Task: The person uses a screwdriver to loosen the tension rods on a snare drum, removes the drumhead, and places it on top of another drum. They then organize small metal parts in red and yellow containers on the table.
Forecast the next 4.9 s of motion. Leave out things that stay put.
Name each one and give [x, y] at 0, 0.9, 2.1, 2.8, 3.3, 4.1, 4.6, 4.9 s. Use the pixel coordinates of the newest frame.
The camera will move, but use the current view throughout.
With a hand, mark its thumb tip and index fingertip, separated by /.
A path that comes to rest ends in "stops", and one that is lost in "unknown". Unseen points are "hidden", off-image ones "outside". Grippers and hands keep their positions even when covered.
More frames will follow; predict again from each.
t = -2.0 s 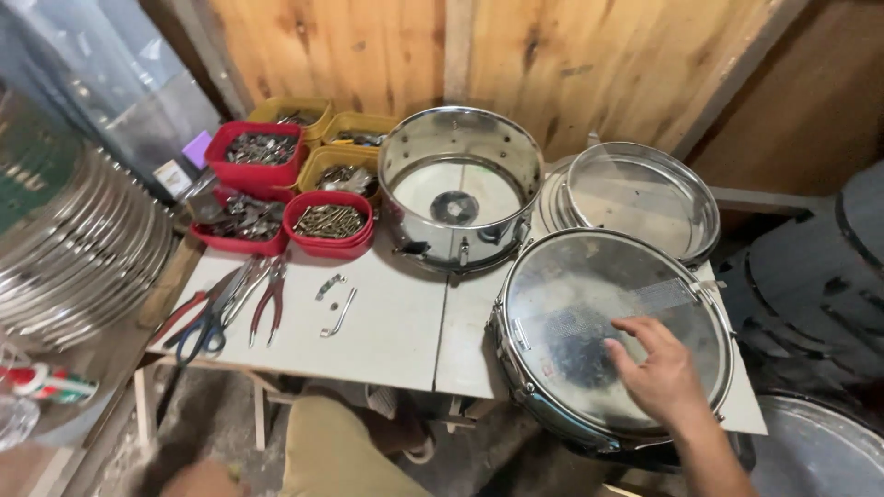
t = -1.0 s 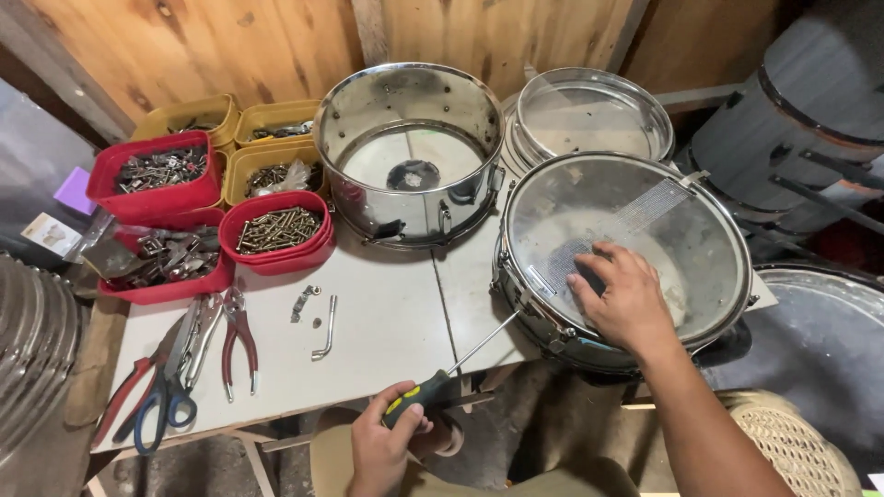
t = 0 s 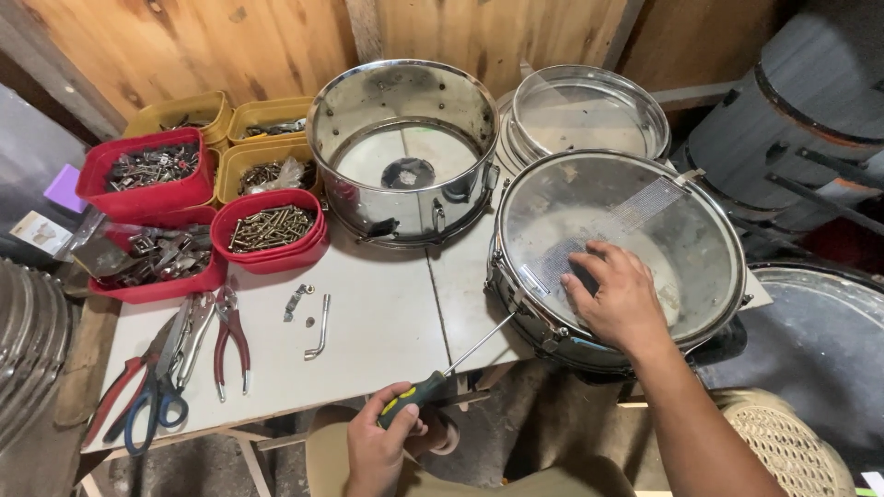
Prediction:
left hand: [413, 406]/[411, 388] [412, 409]/[410, 389] [411, 407]/[410, 387] [412, 408]/[410, 389] [411, 408]/[410, 389] [420, 411]/[415, 387] [415, 381]/[416, 376] [422, 389]/[415, 371]

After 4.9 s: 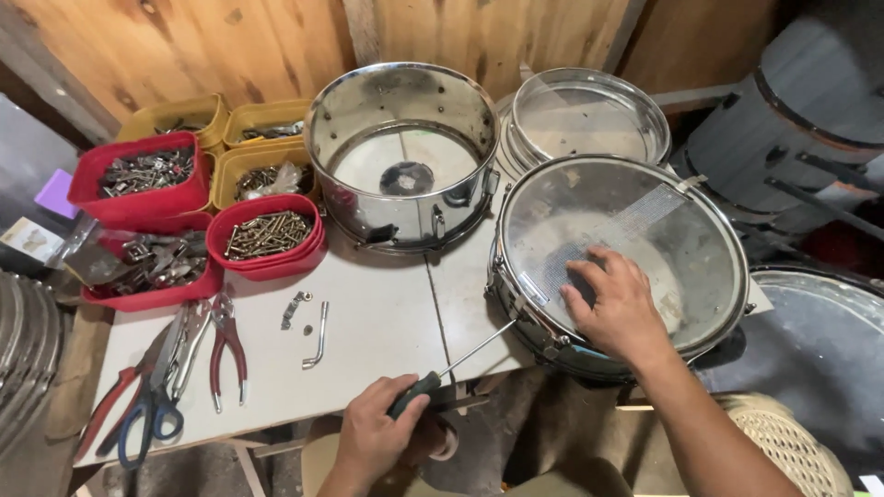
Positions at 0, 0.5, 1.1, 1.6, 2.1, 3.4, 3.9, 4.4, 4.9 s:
screwdriver with green and yellow handle: [441, 376] [449, 382] [445, 377] [444, 372] [445, 370] [443, 372] [351, 400] [372, 401] [373, 401]
snare drum with clear head and snare wires: [619, 265] [618, 268] [615, 269] [617, 270] [618, 269] [619, 271] [628, 278] [632, 283] [622, 293]
left hand: [423, 401]/[416, 383] [435, 415]/[432, 388] [429, 402]/[428, 378] [427, 395]/[427, 374] [428, 393]/[426, 372] [425, 398]/[421, 373] [346, 431]/[335, 411] [363, 434]/[354, 414] [362, 435]/[353, 412]
right hand: [565, 294]/[572, 266] [538, 333]/[562, 319] [544, 339]/[555, 324] [549, 337]/[556, 323] [548, 338]/[556, 323] [549, 339]/[557, 319] [595, 306]/[604, 292] [679, 287]/[719, 268] [660, 313]/[693, 294]

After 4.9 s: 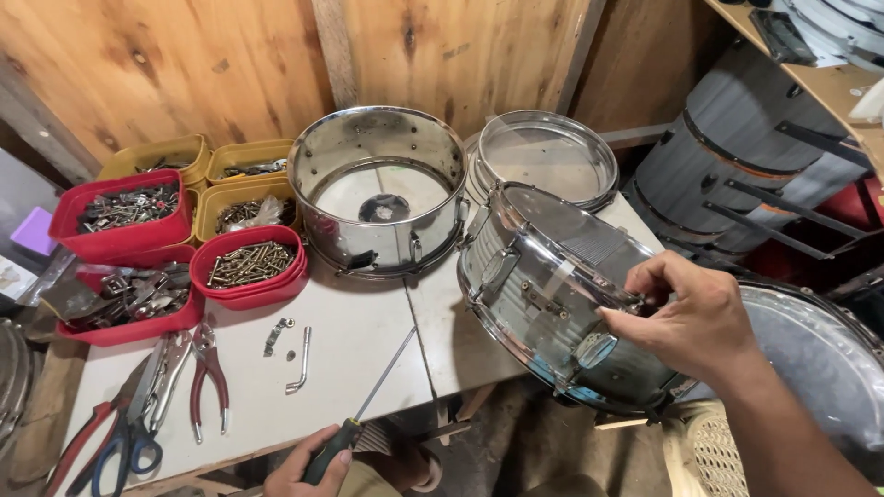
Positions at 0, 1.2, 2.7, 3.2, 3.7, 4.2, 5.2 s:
screwdriver with green and yellow handle: [356, 418] [350, 425] [393, 412] stops
left hand: [346, 451]/[336, 431] [343, 465]/[331, 438] [388, 454]/[381, 429] stops
right hand: [612, 313]/[637, 294] [512, 365]/[530, 362] [544, 305]/[555, 311] stops

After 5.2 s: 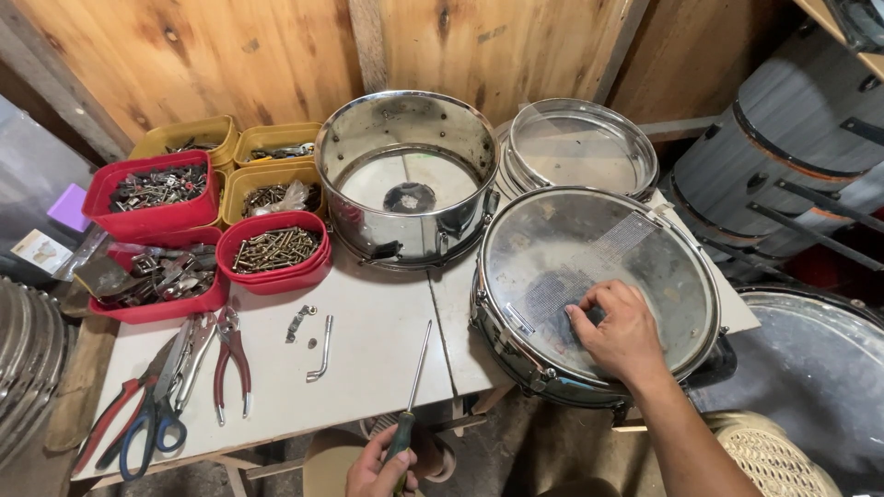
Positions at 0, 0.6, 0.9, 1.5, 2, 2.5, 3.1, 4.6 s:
screwdriver with green and yellow handle: [409, 411] [409, 413] [408, 414] [417, 412] [432, 421] [435, 417] [433, 419] [433, 425]
right hand: [571, 310]/[583, 313] [572, 309]/[583, 315] [575, 302]/[587, 305] [664, 234]/[699, 248] [658, 229]/[690, 241] [656, 229]/[685, 241] [657, 230]/[678, 240] [653, 227]/[670, 241]

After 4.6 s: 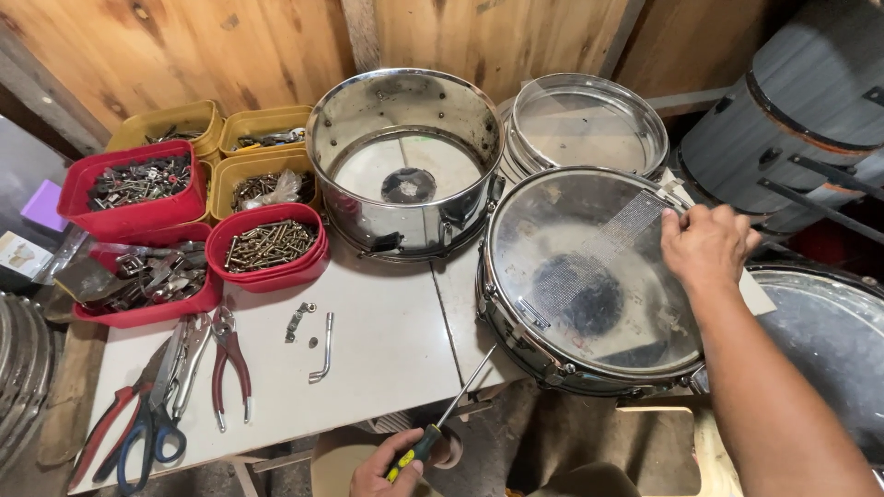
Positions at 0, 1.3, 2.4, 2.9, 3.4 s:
screwdriver with green and yellow handle: [441, 422] [441, 413] [431, 401] stops
left hand: [417, 465]/[420, 434] [418, 449]/[423, 420] [410, 431]/[424, 396] [405, 426]/[427, 396] [406, 416]/[422, 391]
right hand: [667, 211]/[683, 224] [668, 215]/[693, 211] [649, 167]/[668, 190] [658, 169]/[670, 206] [653, 167]/[668, 202]

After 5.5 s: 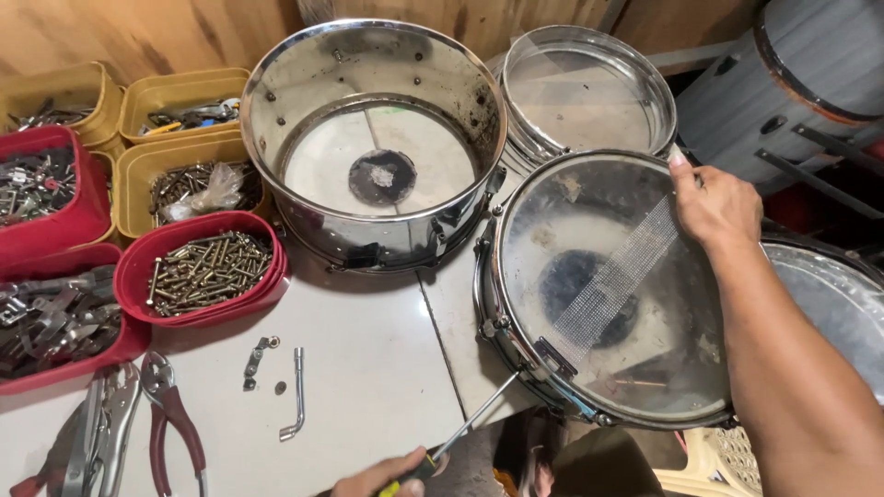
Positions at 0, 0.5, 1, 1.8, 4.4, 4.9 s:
screwdriver with green and yellow handle: [438, 453] [428, 463] [438, 484] [450, 476] [448, 474] hidden
left hand: [421, 483]/[422, 452] [401, 488]/[413, 462] outside/[422, 477] outside/[435, 473] outside/[433, 471] unknown

